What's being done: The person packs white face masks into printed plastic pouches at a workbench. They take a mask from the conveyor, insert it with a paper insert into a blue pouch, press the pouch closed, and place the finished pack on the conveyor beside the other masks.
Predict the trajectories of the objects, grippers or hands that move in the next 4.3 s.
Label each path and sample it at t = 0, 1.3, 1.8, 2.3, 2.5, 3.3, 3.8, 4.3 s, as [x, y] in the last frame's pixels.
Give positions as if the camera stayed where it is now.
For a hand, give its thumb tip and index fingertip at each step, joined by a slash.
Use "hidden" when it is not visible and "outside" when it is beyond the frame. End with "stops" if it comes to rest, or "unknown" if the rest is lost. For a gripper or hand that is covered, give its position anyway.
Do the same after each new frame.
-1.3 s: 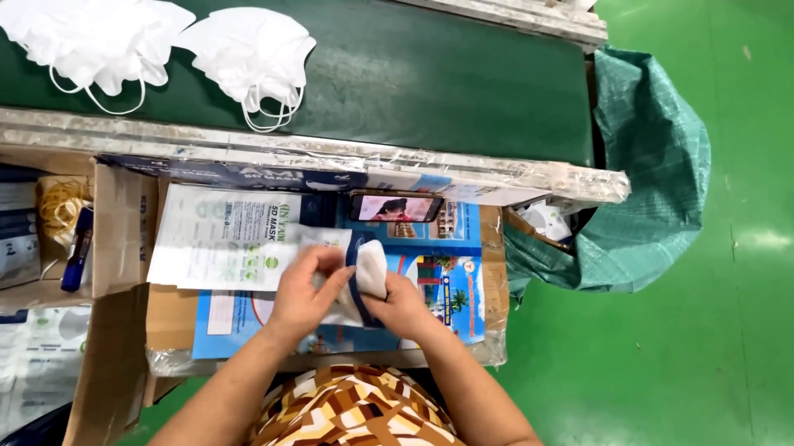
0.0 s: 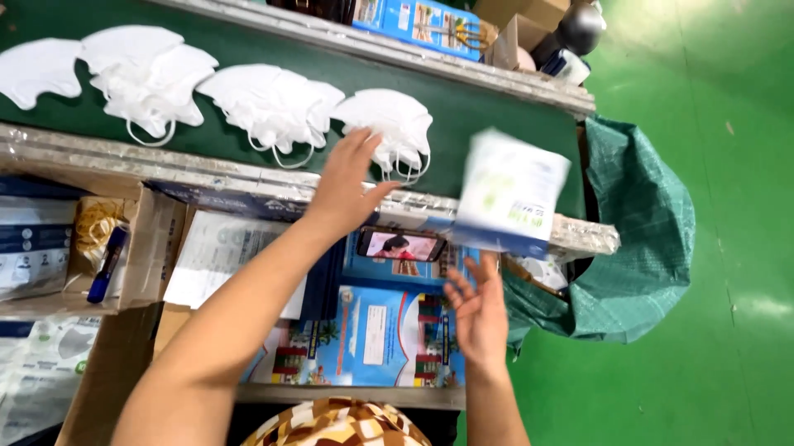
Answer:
stack of white face masks: [387, 124] [381, 299] [371, 320] [366, 314] [371, 318] [535, 400] [364, 325] [355, 311]
printed plastic mask pouch: [242, 260] [242, 260] [242, 260] [242, 260] [242, 260] [242, 260] [242, 260] [309, 263]
left hand: [394, 189]/[379, 142] [371, 316]/[372, 275] [350, 327]/[365, 299] [346, 335]/[350, 292] [359, 343]/[360, 282] [317, 284]/[310, 261] [316, 277]/[312, 264] [330, 310]/[322, 309]
right hand: [481, 280]/[468, 264] [382, 313]/[388, 289] [403, 303]/[384, 299] [382, 324]/[386, 290] [368, 341]/[386, 288] [435, 332]/[423, 317] [386, 327]/[377, 327] [356, 306]/[364, 290]

